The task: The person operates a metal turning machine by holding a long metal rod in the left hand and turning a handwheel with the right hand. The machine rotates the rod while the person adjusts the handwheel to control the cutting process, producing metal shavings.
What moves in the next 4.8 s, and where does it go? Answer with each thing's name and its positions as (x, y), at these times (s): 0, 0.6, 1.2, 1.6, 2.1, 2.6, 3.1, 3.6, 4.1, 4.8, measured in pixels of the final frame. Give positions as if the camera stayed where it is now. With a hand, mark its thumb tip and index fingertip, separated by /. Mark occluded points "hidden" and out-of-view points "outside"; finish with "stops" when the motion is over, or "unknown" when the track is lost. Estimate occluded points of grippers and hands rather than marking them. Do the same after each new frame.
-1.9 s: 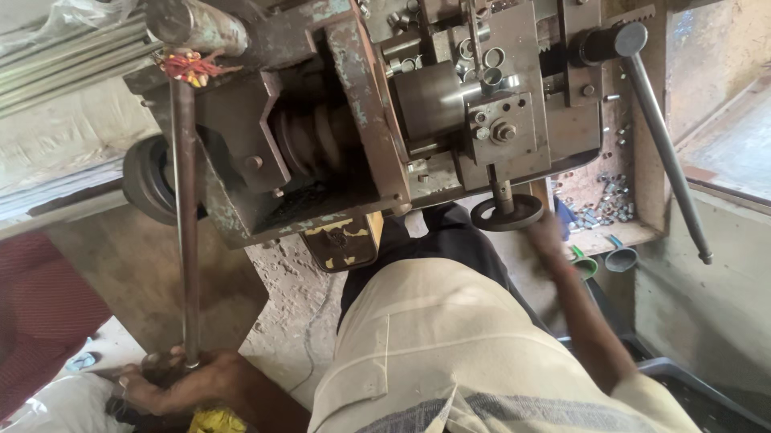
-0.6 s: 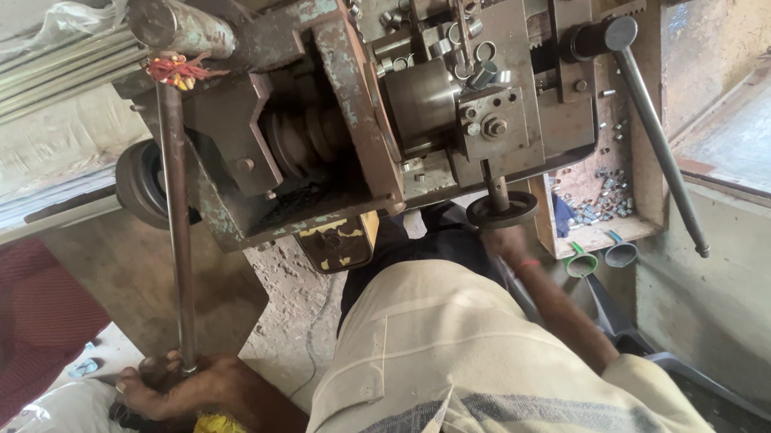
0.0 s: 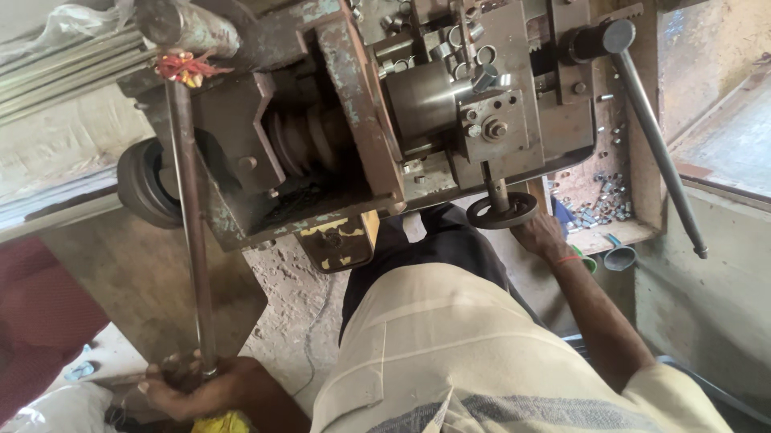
long metal lever rod: (193, 226) (189, 241) (191, 233) (189, 231) (188, 232) (206, 234) (193, 240) (208, 239) (189, 237) (189, 236)
left hand: (192, 354)/(156, 385) (168, 390)/(152, 383) (129, 385)/(142, 372) (129, 390)/(131, 372) (125, 385)/(133, 365) (213, 353)/(165, 385) (176, 350)/(136, 393) (206, 361)/(169, 387) (132, 387)/(138, 374) (131, 385)/(139, 375)
right hand: (509, 216)/(509, 204) (473, 242)/(476, 233) (558, 203)/(533, 234) (549, 206)/(525, 230) (532, 220)/(529, 222) (501, 216)/(493, 207) (492, 219)/(493, 212) (482, 223)/(492, 210) (527, 221)/(521, 213) (558, 202)/(528, 232)

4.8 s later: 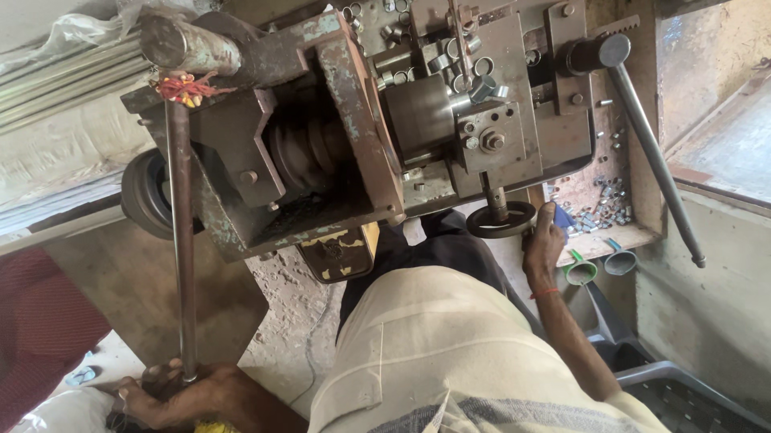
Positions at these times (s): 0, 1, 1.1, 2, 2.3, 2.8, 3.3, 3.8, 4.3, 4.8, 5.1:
right hand: (553, 205)/(523, 235) (486, 249)/(482, 255) (465, 234)/(469, 223) (498, 229)/(494, 238) (550, 203)/(532, 237) (474, 232)/(478, 235) (491, 234)/(486, 232) (516, 239)/(505, 232) (537, 211)/(511, 220) (551, 199)/(528, 232) (482, 231)/(482, 231)

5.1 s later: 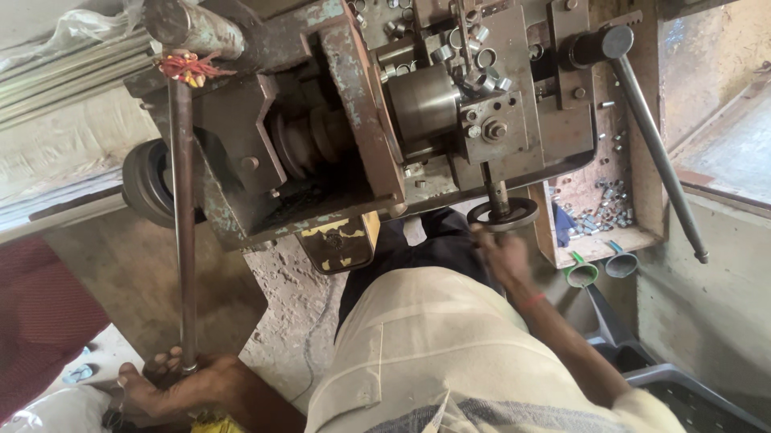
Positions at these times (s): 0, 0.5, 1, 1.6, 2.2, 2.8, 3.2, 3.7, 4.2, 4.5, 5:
long metal lever rod: (184, 226) (182, 226) (188, 226) (291, 146) (265, 156) (175, 226) (179, 229) (179, 231) (184, 228) stops
black handwheel: (502, 214) (500, 213) (503, 216) (550, 258) (535, 245) (494, 213) (498, 211) stops
left hand: (123, 377)/(125, 364) (128, 387)/(128, 365) (118, 380)/(130, 367) (167, 276)/(173, 257) (188, 273)/(151, 283) (173, 363)/(137, 381) (120, 385)/(136, 369) (119, 394)/(117, 373) (128, 386)/(127, 368) stops
right hand: (481, 227)/(481, 227) (475, 234)/(471, 234) (506, 239)/(501, 235) (606, 262)/(566, 252) (549, 251)/(535, 257) (455, 233)/(464, 233) (461, 231)/(468, 229) (493, 226)/(487, 241) (557, 197)/(530, 227) (494, 224)/(491, 226) (473, 239)/(471, 244)

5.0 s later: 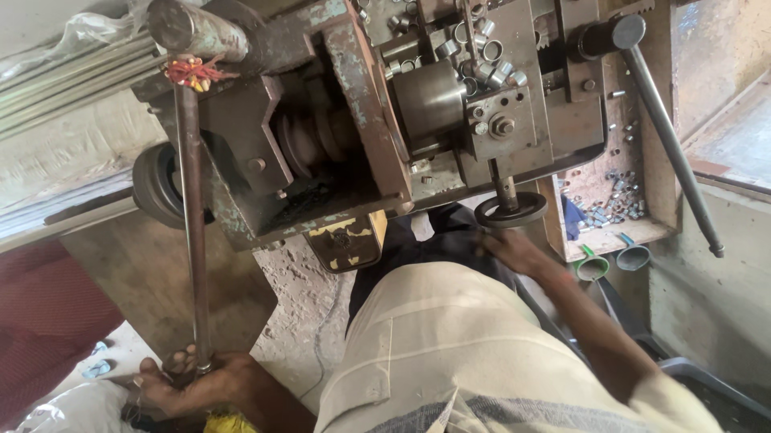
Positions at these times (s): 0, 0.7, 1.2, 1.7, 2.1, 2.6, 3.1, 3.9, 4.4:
left hand: (143, 382)/(145, 365) (138, 385)/(140, 377) (143, 384)/(148, 371) (143, 387)/(143, 369) (145, 388)/(141, 367) (187, 367)/(157, 381) (139, 382)/(141, 373) stops
right hand: (482, 238)/(479, 243) (516, 210)/(520, 201) (562, 196)/(531, 209) (561, 193)/(537, 224) (521, 213)/(522, 214) (514, 218)/(503, 207) (496, 214)/(496, 216) (561, 189)/(536, 221) (533, 216)/(526, 226)

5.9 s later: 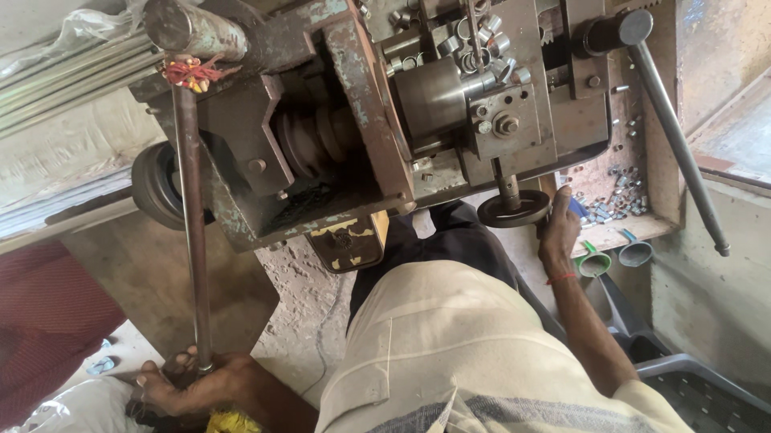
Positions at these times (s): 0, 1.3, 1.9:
right hand: (570, 190)/(543, 220) (479, 227)/(479, 221) (542, 204)/(521, 218)

